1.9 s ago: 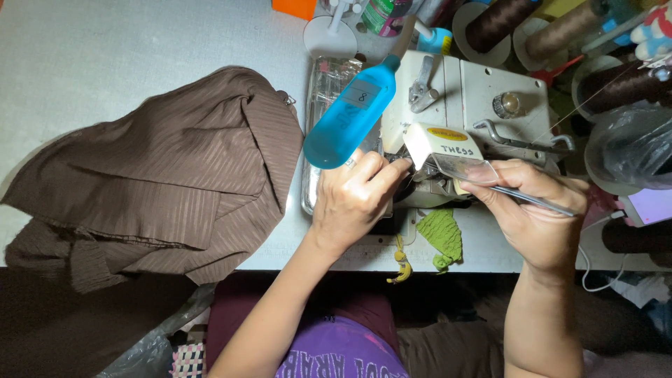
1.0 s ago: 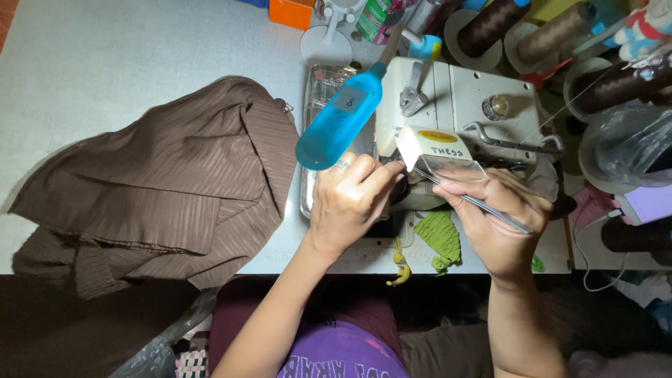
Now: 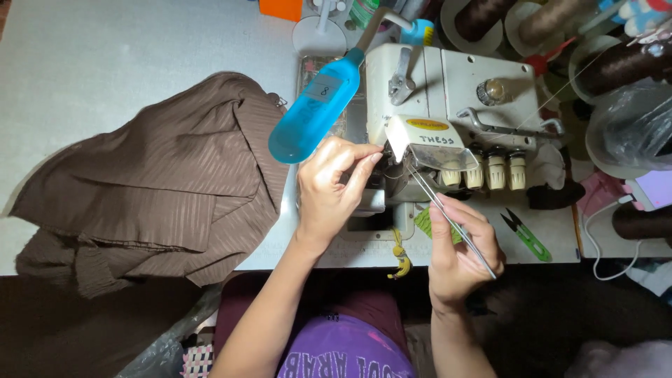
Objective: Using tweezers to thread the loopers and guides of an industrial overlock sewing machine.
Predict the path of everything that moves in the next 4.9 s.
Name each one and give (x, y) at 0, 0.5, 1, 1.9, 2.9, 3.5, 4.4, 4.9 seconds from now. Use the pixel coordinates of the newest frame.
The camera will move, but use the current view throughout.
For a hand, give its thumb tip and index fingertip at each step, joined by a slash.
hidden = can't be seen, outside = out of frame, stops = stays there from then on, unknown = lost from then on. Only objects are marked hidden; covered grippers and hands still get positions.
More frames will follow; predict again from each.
long metal tweezers: (449, 219) (474, 209) (490, 201) (456, 215) (454, 217) (470, 217) (458, 216) (472, 210)
thin brown thread: (391, 174) (388, 154) (379, 152) (345, 167) (349, 171) (356, 171) (361, 172) (366, 175)
left hand: (376, 153)/(382, 148) (377, 154)/(382, 152) (368, 150)/(373, 152) (299, 148)/(305, 146) (316, 152)/(321, 149) (332, 163)/(337, 160) (338, 167)/(343, 165) (329, 165)/(336, 166)
right hand: (433, 205)/(445, 209) (457, 193)/(466, 196) (457, 176)/(466, 178) (434, 195)/(446, 200) (431, 200)/(439, 205) (447, 200)/(458, 202) (437, 200)/(444, 206) (450, 193)/(464, 194)

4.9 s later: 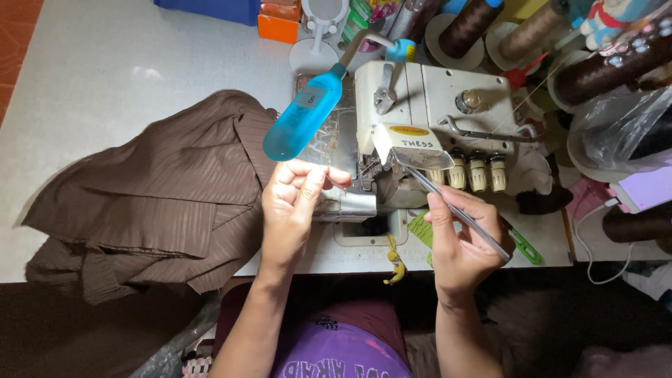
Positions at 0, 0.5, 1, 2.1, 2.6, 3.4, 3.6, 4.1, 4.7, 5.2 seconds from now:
long metal tweezers: (454, 209) (442, 208) (446, 210) (455, 208) (464, 210) (452, 207) (449, 210) (457, 202) (495, 228) (498, 261)
thin brown thread: (355, 178) (355, 181) (359, 182) (347, 181) (345, 184) (342, 185) (346, 186) (349, 186) (320, 177) (362, 209)
left hand: (320, 170)/(327, 171) (324, 173)/(330, 172) (329, 174)/(335, 173) (328, 174)/(334, 171) (328, 175)/(334, 171) (326, 176)/(332, 173) (330, 177)/(336, 174) (332, 180)/(338, 175) (275, 163)/(280, 165) (348, 214)/(354, 219)
right hand: (433, 194)/(446, 195) (425, 193)/(436, 194) (424, 195)/(432, 196) (433, 191)/(440, 194) (439, 189)/(448, 191) (430, 187)/(439, 191) (429, 193)/(436, 196) (427, 182)/(436, 184) (472, 211)/(483, 210) (487, 252)/(480, 253)

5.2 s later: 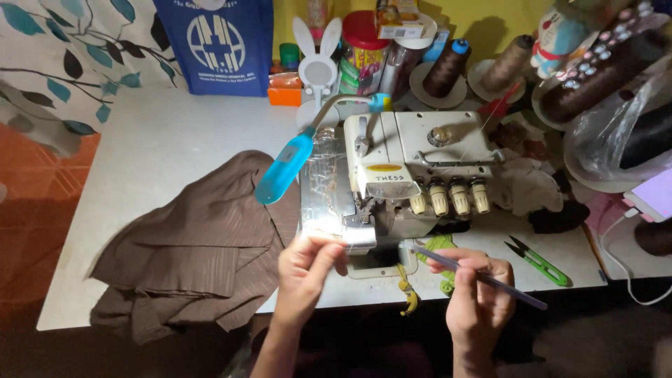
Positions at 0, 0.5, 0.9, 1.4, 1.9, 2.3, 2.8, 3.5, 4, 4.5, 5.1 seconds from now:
long metal tweezers: (479, 277) (427, 266) (426, 270) (446, 284) (393, 324) (392, 322) (392, 322) (392, 325) (392, 325) (392, 325) (459, 300)
thin brown thread: (346, 238) (387, 264) (385, 260) (359, 215) hidden hidden hidden hidden hidden hidden hidden
left hand: (337, 244)/(343, 248) (381, 263)/(373, 223) (383, 263)/(382, 256) (354, 219)/(355, 223) (351, 195)/(350, 203) (349, 192)/(346, 210) (350, 192)/(345, 212) (352, 195)/(346, 209) stops
right hand: (467, 269)/(463, 271) (391, 276)/(392, 237) (390, 260)/(389, 262) (414, 274)/(410, 277) (368, 318)/(368, 320) (368, 315)/(367, 315) (368, 315)/(369, 315) (368, 316)/(369, 316) (367, 316)/(367, 315) (368, 314)/(369, 313) (474, 297)/(433, 283)

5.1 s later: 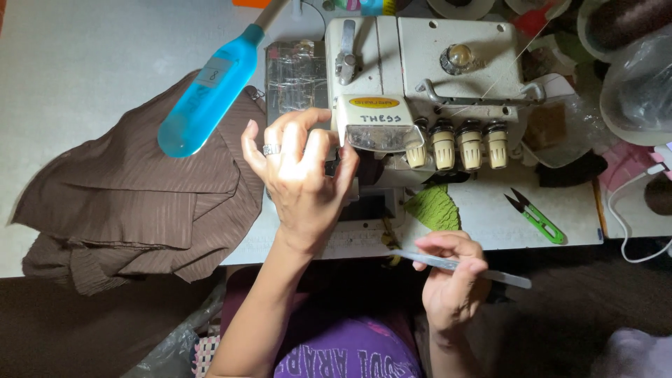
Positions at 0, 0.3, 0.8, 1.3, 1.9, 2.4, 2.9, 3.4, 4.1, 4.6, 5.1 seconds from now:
long metal tweezers: (460, 268) (423, 226) (391, 199) (386, 189) (387, 196) (411, 282) (428, 269) (434, 268) (413, 234) (442, 252) (439, 265)
thin brown thread: hidden hidden hidden hidden hidden (372, 218) (335, 170) (347, 137) (372, 191) (348, 135) (347, 136)
left hand: (344, 140)/(330, 153) (342, 132)/(328, 148) (346, 126)/(334, 136) (344, 122)/(335, 131) (349, 125)/(342, 122) (361, 214)/(379, 194) (326, 173)/(325, 180) (338, 137)/(338, 139) (365, 191)/(363, 193) (340, 136)/(335, 139) (338, 133)/(337, 139)
right hand: (479, 268)/(430, 246) (402, 223)/(411, 217) (381, 189)/(389, 175) (372, 175)/(381, 162) (377, 183)/(377, 172) (395, 263)/(391, 256) (416, 260)/(417, 249) (421, 258)/(420, 244) (383, 199)/(385, 190) (422, 224)/(410, 222) (439, 251)/(404, 233)

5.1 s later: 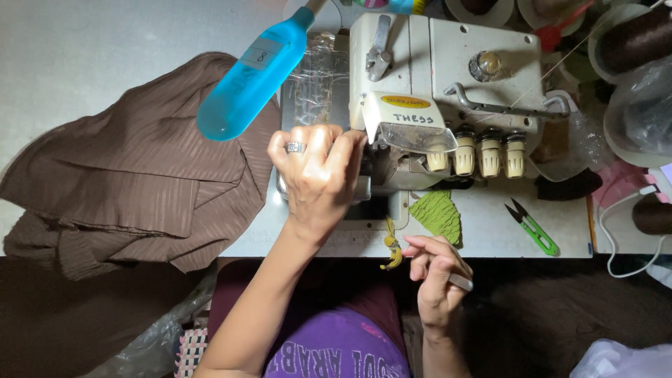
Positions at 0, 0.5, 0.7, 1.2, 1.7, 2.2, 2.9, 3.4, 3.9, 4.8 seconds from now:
long metal tweezers: (446, 274) (429, 233) (412, 210) (398, 197) (447, 262) hidden hidden hidden hidden hidden
thin brown thread: (368, 138) (370, 140) (372, 140) (373, 139) (378, 186) (368, 187) (363, 160) (367, 149) hidden hidden
left hand: (359, 134)/(357, 140) (356, 137)/(359, 146) (362, 135)/(359, 149) (363, 135)/(360, 145) (370, 174)/(379, 169) (354, 201)/(361, 199) (354, 172)/(354, 170) (354, 170)/(361, 157) (350, 167)/(366, 149) (361, 171)/(379, 142)
right hand: (449, 261)/(411, 239) (415, 218)/(409, 216) (404, 189)/(395, 188) (391, 176)/(381, 171) (415, 236)/(421, 239) (555, 161)/(553, 163) (522, 120)/(520, 124) (525, 117)/(514, 134) (514, 138)/(536, 113) (525, 108)/(560, 109)

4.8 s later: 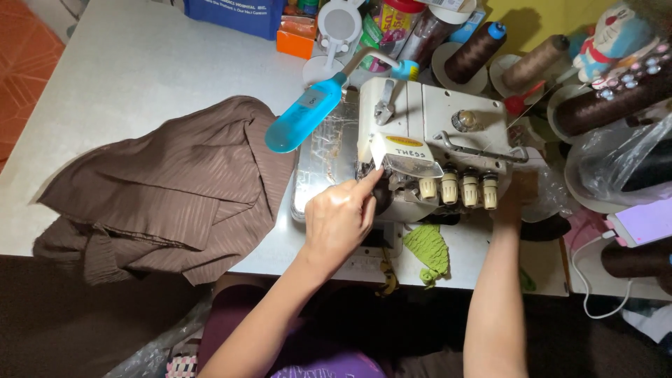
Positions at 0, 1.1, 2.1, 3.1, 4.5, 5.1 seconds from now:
long metal tweezers: hidden hidden (522, 241) (422, 264) (418, 276) (386, 222)
thin brown thread: hidden (370, 195) (371, 209) (370, 199) (368, 192) hidden
left hand: (363, 195)/(379, 172) (365, 249)/(350, 261) (364, 237)/(368, 211) (352, 222)/(362, 207) (347, 232)/(354, 203) (303, 227)/(297, 211)
right hand: (504, 162)/(534, 165) (510, 169)/(512, 174) (578, 253)/(544, 219) (434, 266)/(422, 257) (397, 259)/(412, 264) (369, 198)/(374, 206)

